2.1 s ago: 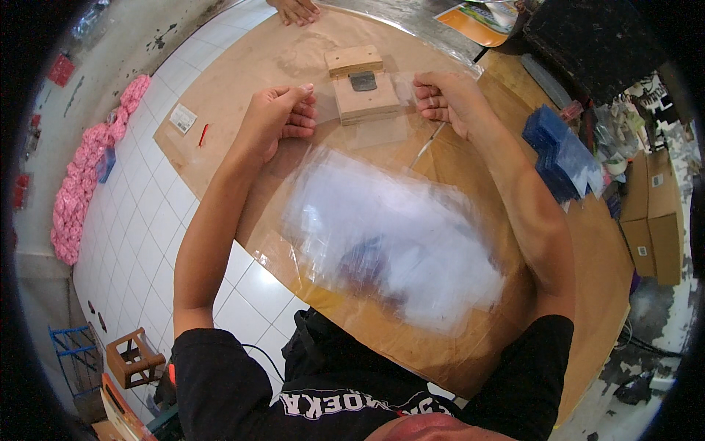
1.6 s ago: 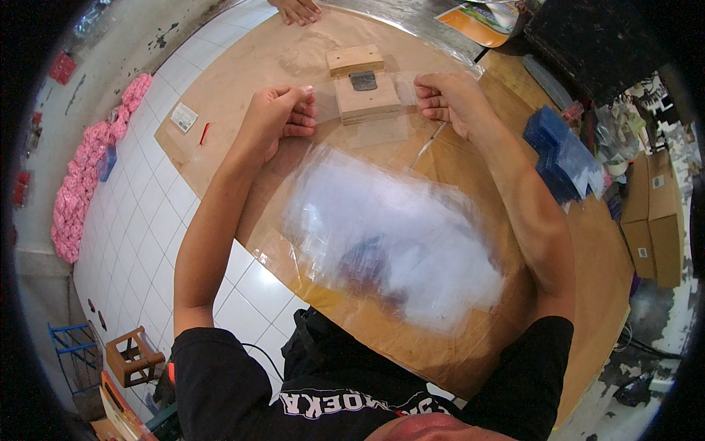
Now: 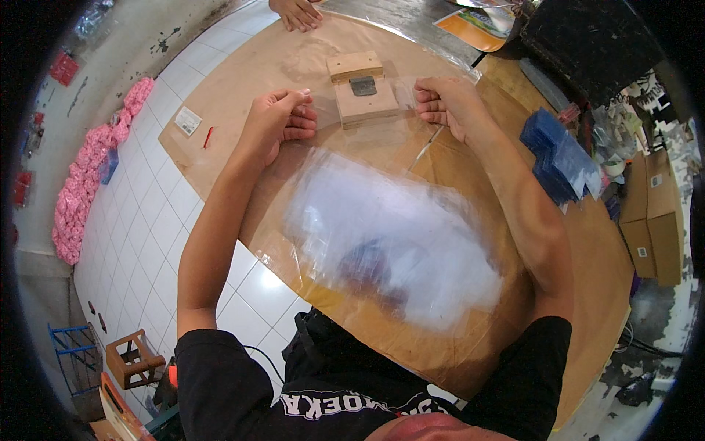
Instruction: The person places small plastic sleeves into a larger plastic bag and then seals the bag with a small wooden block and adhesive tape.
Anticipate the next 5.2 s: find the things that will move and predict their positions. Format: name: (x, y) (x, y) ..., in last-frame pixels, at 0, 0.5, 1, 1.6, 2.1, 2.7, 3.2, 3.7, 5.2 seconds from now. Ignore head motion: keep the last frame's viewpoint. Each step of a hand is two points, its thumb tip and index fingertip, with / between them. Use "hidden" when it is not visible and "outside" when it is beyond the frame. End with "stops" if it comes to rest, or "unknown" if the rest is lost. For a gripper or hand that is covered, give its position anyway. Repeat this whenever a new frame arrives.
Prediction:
clear plastic sleeve: hidden hidden hidden hidden hidden hidden hidden (472, 206) (468, 192)
left hand: (308, 91)/(310, 101) (304, 89)/(305, 93) (283, 75)/(282, 79) (461, 191)/(459, 184) (445, 184)/(445, 178) (443, 218)/(446, 206) (443, 234)/(451, 216) (458, 213)/(470, 186) (454, 186)/(454, 171)
right hand: (419, 81)/(422, 90) (422, 78)/(421, 86) (436, 57)/(438, 67) (452, 277)/(462, 214) (471, 249)/(479, 189) (483, 228)/(497, 177) (483, 233)/(491, 189) (478, 230)/(484, 182) (494, 200)/(494, 188)

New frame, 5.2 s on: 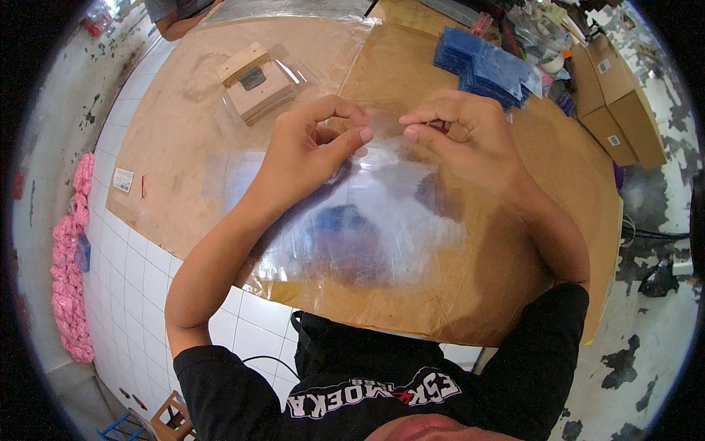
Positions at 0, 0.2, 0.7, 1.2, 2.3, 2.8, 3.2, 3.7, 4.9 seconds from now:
clear plastic sleeve: (384, 135) (387, 133) (392, 127) (381, 132) (386, 148) (404, 126) (403, 142) (425, 110) (416, 92)
left hand: (366, 135)/(363, 120) (368, 134)/(366, 126) (362, 132)/(359, 135) (365, 132)/(360, 128) (383, 164)/(384, 127) (379, 161)/(380, 115) (401, 165)/(404, 132) (372, 129)/(377, 133) (347, 102)/(350, 107)
right hand: (415, 132)/(411, 121) (410, 135)/(407, 122) (429, 109)/(427, 101) (413, 158)/(402, 134) (397, 161)/(395, 156) (434, 100)/(423, 99) (417, 124)/(406, 119) (492, 59)/(469, 54) (483, 66)/(472, 69)

